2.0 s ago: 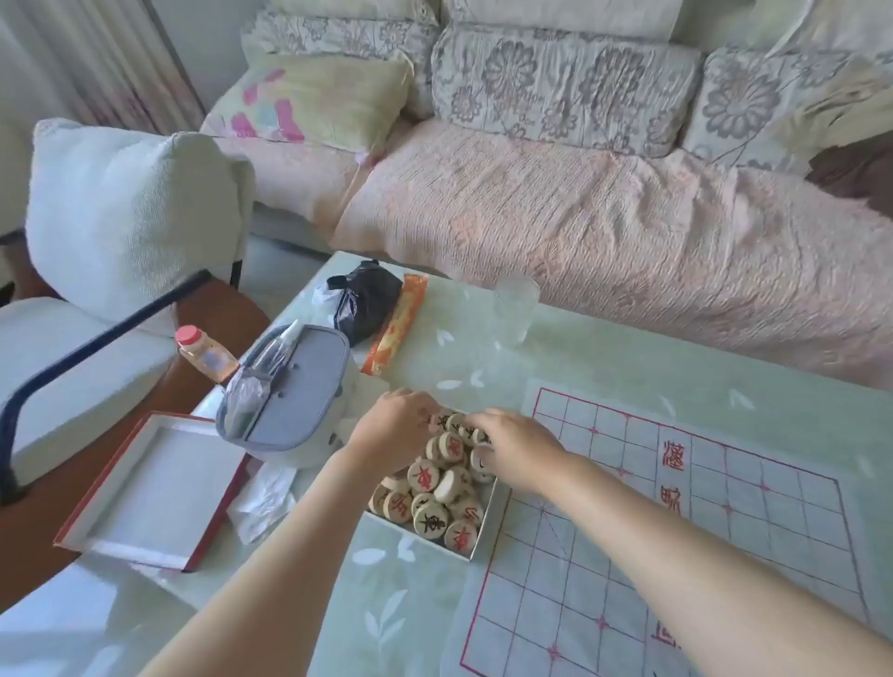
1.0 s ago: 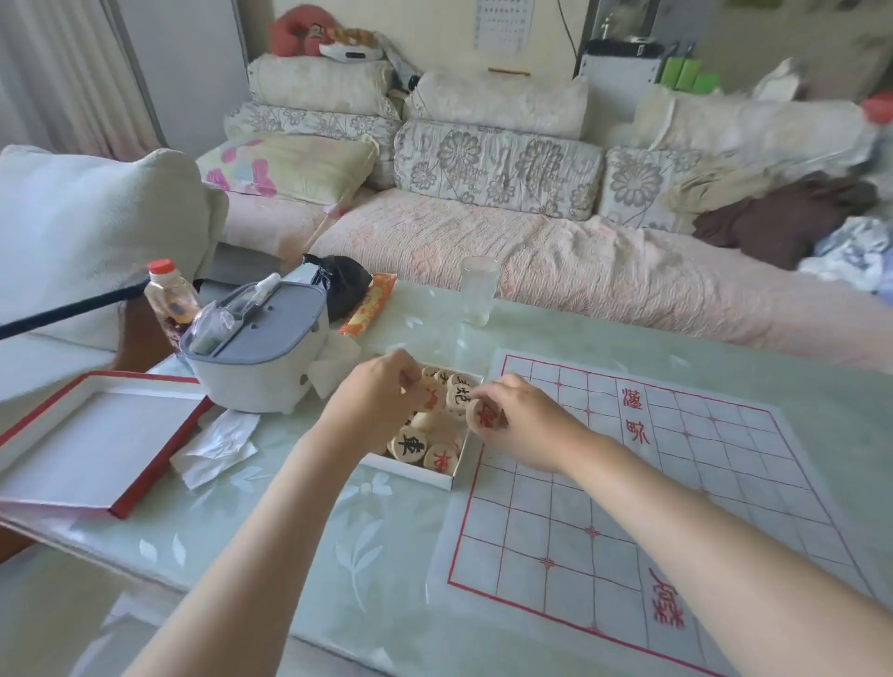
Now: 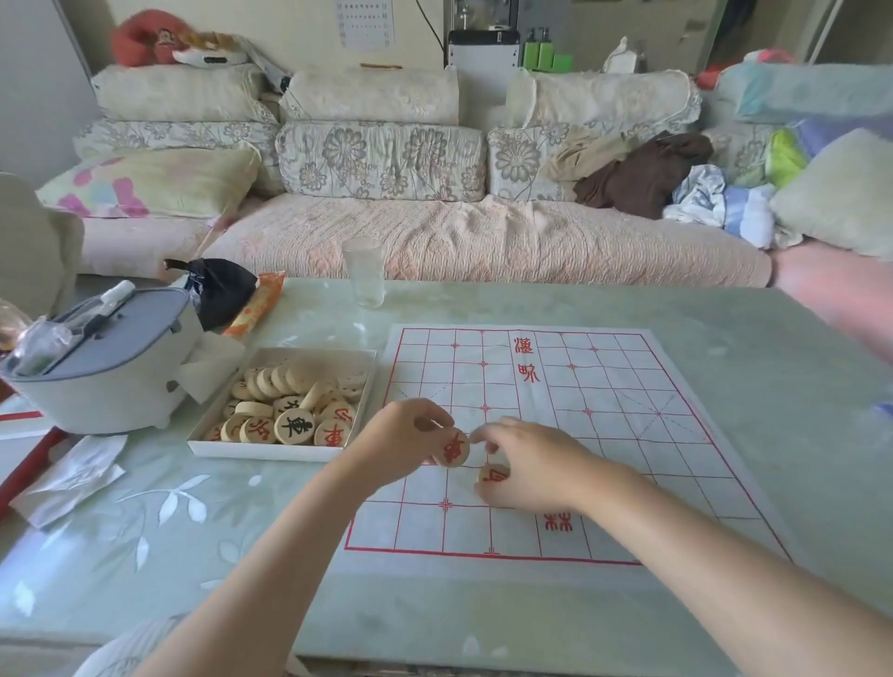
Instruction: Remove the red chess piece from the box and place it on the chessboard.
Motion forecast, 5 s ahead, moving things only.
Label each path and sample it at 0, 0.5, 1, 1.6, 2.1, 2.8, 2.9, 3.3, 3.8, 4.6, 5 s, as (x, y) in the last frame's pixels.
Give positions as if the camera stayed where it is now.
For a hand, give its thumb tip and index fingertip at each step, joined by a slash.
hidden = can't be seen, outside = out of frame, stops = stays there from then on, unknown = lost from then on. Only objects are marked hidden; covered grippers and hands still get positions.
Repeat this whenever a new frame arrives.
red elephant chess piece: (494, 477) (488, 484) (482, 490) (484, 481) (409, 453) (374, 461) stops
red chariot chess piece: (452, 447) (410, 464) (358, 535) stops
red chariot chess piece: (332, 434) (332, 434) (332, 434) (332, 434) (332, 434) (332, 434) (332, 434) (324, 431) (331, 378) (383, 343) (390, 334)
red horse chess piece: hidden hidden hidden hidden hidden hidden hidden hidden (292, 371) (311, 368) (320, 357)
left hand: (450, 429)/(451, 424) (395, 459)/(386, 460) (330, 544)/(329, 513) (350, 487)/(349, 478) (317, 453)/(326, 440) (280, 412)/(291, 396) (279, 415)/(295, 399) (294, 406)/(301, 385) (287, 360)/(292, 356) (300, 356)/(302, 348) (310, 344)/(309, 338)
right hand: (475, 479)/(466, 436) (388, 483)/(393, 447) (340, 563)/(342, 532) (480, 498)/(461, 481) (391, 460)/(396, 440) (341, 423)/(326, 411) (331, 429)/(314, 412) (326, 426)/(326, 416) (342, 392)/(332, 377) (372, 345)/(385, 338) (386, 335)/(396, 336)

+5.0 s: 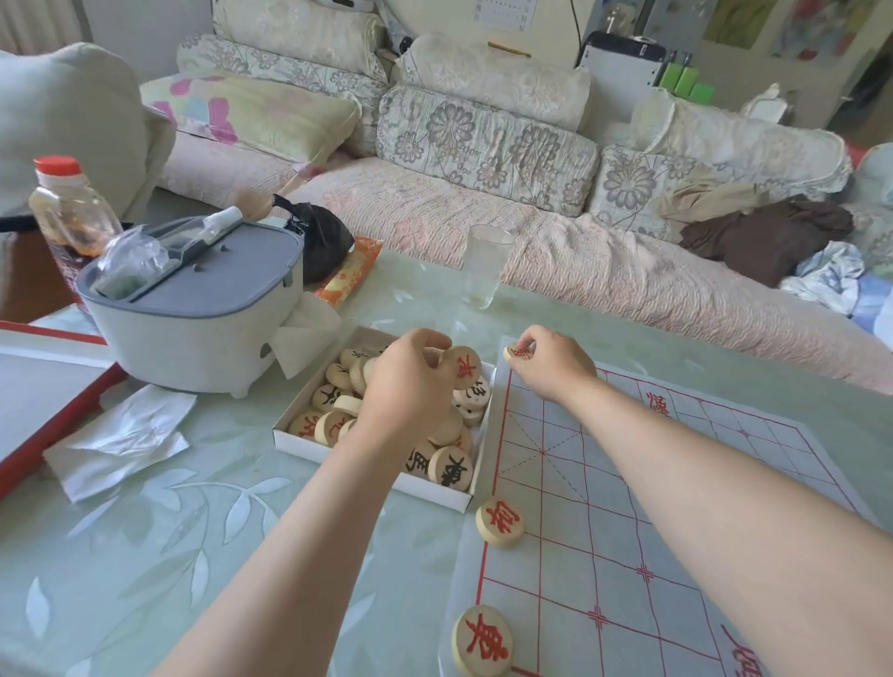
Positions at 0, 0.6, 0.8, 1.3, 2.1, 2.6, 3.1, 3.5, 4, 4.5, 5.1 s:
red horse chess piece: (462, 366) (472, 360) (486, 348) (528, 341) hidden hidden (519, 361) stops
red horse chess piece: hidden hidden hidden hidden (441, 371) (451, 378) (427, 387) (452, 385) (546, 457) (569, 482) (580, 479)
red cannon chess piece: hidden hidden hidden hidden (453, 438) (453, 438) (450, 438) (500, 414) (608, 593) (605, 623) (605, 623)
left hand: (454, 347)/(447, 336) (463, 345)/(452, 344) (463, 343)/(456, 340) (451, 402)/(470, 391) (427, 350)/(442, 347) (443, 355)/(458, 355) (420, 366)/(437, 357) (452, 366)/(458, 345) (553, 442)/(568, 429) (581, 473)/(592, 462) (527, 437)/(534, 431)
right hand: (510, 350)/(520, 354) (458, 386)/(462, 348) (480, 371)/(487, 342) (516, 343)/(532, 338) (489, 347)/(462, 327) (459, 382)/(451, 350) (461, 424)/(461, 416) (499, 391)/(506, 380) (615, 569)/(599, 556) (611, 547)/(609, 498) (580, 494)/(593, 476)

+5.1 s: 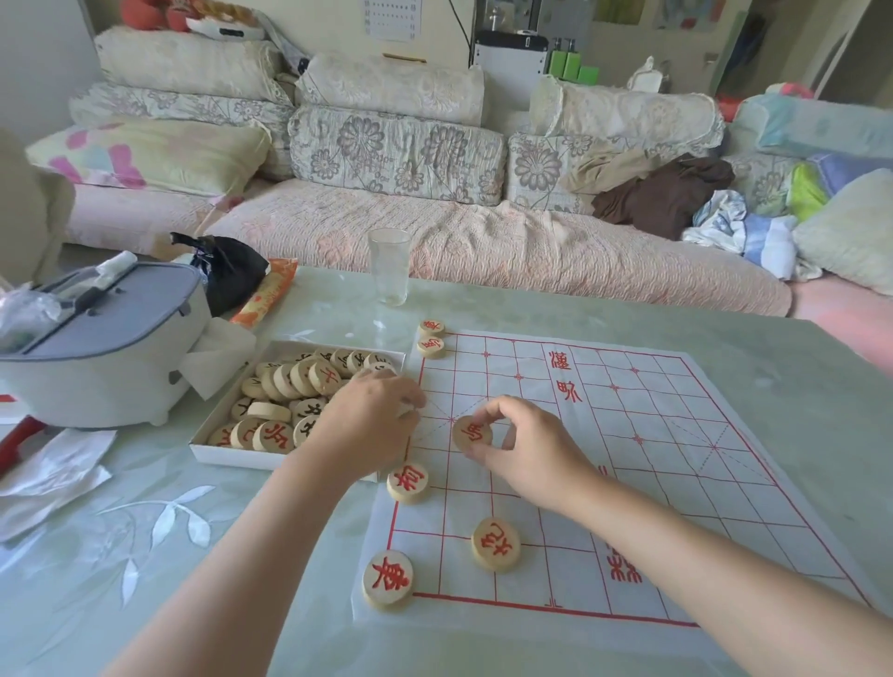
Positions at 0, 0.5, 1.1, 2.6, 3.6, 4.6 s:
red horse chess piece: (472, 433) (438, 466) (403, 521) stops
red soldier chess piece: (348, 406) (348, 406) (348, 406) (351, 402) (551, 486) hidden
red soldier chess piece: (274, 437) (274, 437) (274, 437) hidden (491, 448) (546, 528)
left hand: (416, 406)/(424, 400) (421, 472)/(423, 452) (383, 566)/(376, 543) (259, 420)/(243, 431) (487, 439)/(499, 427) (524, 517)/(521, 493)
right hand: (463, 443)/(472, 426) (426, 479)/(448, 464) (383, 542)/(410, 518) (345, 412)/(325, 385) (539, 500)/(547, 478) (549, 567)/(553, 537)

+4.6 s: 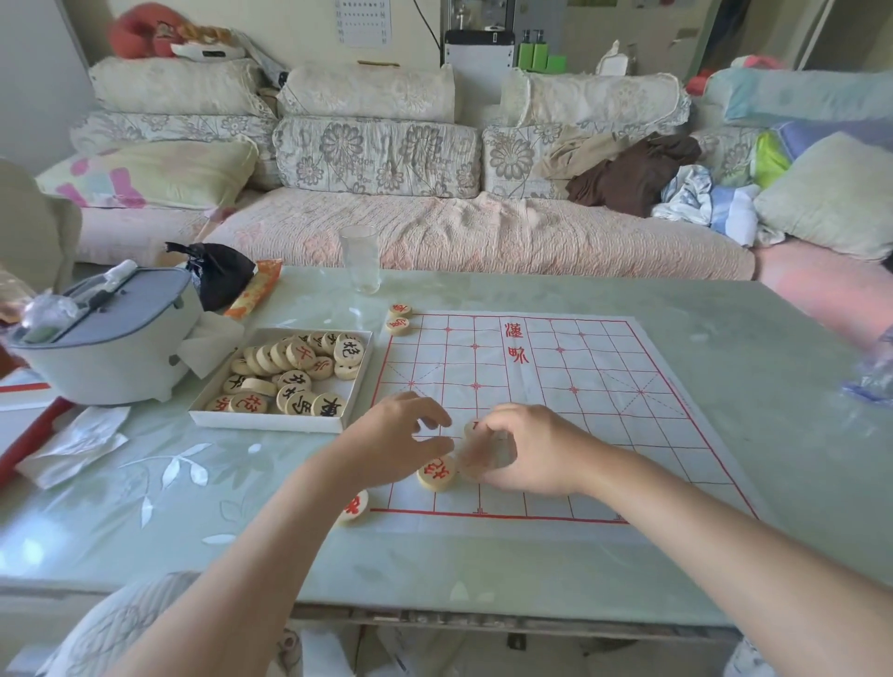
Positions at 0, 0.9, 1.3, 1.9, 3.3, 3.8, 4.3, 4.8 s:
red soldier chess piece: (476, 455) (483, 504) stops
red soldier chess piece: (300, 353) hidden hidden (300, 354) (420, 364) (500, 386) (478, 379) (478, 380)
red cannon chess piece: (250, 405) (250, 405) hidden hidden (355, 365) (437, 396) (435, 404) (433, 379)
left hand: (452, 444)/(453, 427) (408, 428)/(412, 417) (254, 385)/(267, 377) (236, 391)/(230, 390) (346, 352)/(359, 344) (438, 384)/(445, 384) (441, 416)/(442, 383) (442, 391)/(430, 376)
right hand: (468, 476)/(474, 456) (427, 441)/(427, 443) (323, 389)/(311, 386) (314, 371)/(315, 358) (404, 374)/(412, 348) (488, 392)/(493, 365) (466, 383)/(474, 373) (426, 385)/(430, 369)

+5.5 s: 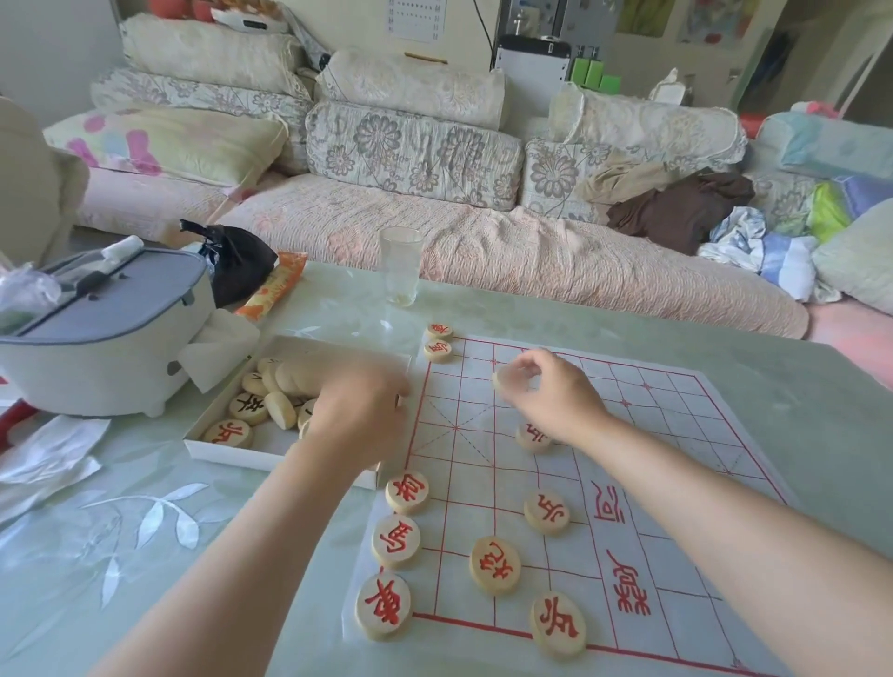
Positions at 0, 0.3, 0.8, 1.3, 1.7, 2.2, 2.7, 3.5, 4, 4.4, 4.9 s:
red cannon chess piece: (509, 380) (502, 361) stops
red general chess piece: hidden hidden hidden hidden (318, 367) (297, 374) (306, 362) (423, 420) stops
red advisor chess piece: hidden hidden hidden hidden hidden (249, 368) (267, 374) (381, 378) (408, 386) (423, 425) (411, 446)
left hand: (405, 395)/(410, 383) (381, 401)/(379, 384) (344, 397)/(370, 362) (253, 380)/(256, 347) (258, 388)/(259, 355) (215, 358)/(224, 326) (233, 367)/(249, 341) (363, 368)/(373, 355) (401, 377)/(395, 377) (391, 435)/(402, 410) (344, 413)/(354, 396)
right hand: (498, 388)/(510, 370) (488, 362)/(501, 359) (479, 347)/(482, 340) (336, 369)/(327, 328) (299, 387)/(304, 352) (295, 371)/(281, 329) (288, 365)/(293, 340) (407, 422)/(420, 410) (399, 409)/(405, 369) (413, 445)/(427, 426) (404, 424)/(409, 433)

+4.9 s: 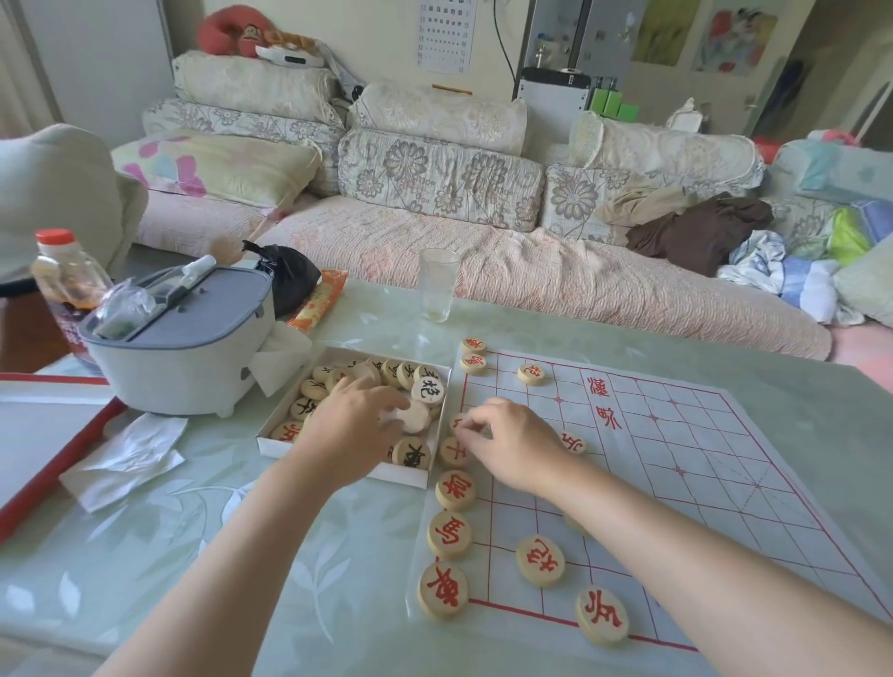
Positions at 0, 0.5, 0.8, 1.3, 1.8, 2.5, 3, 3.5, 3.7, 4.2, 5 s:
red soldier chess piece: (322, 422) (322, 420) (322, 420) (356, 399) (375, 409) (431, 387) (563, 390) hidden hidden hidden (558, 398)
red soldier chess piece: (289, 433) hidden hidden hidden hidden (396, 385) (491, 401) (490, 399) (482, 392) (523, 374) (551, 358)
red elephant chess piece: (341, 384) (341, 384) (341, 384) (341, 384) (341, 384) (341, 384) (341, 384) (341, 384) (341, 384) (354, 380) (375, 374)
left hand: (400, 417)/(408, 402) (272, 409)/(294, 400) (275, 414)/(299, 405) (290, 422)/(292, 430) (330, 426)/(331, 419) (391, 368)/(387, 367) (474, 392)/(485, 382) (480, 384)/(475, 380) (484, 371)/(465, 377) (347, 389)/(365, 364) (362, 359)/(366, 341)
right hand: (453, 429)/(456, 438) (318, 431)/(321, 394) (319, 430)/(312, 401) (347, 415)/(346, 384) (362, 422)/(366, 390) (424, 397)/(429, 367) (555, 391)/(565, 387) (516, 398)/(510, 375) (478, 416)/(482, 387) (508, 381)/(523, 374) (543, 358)/(550, 359)

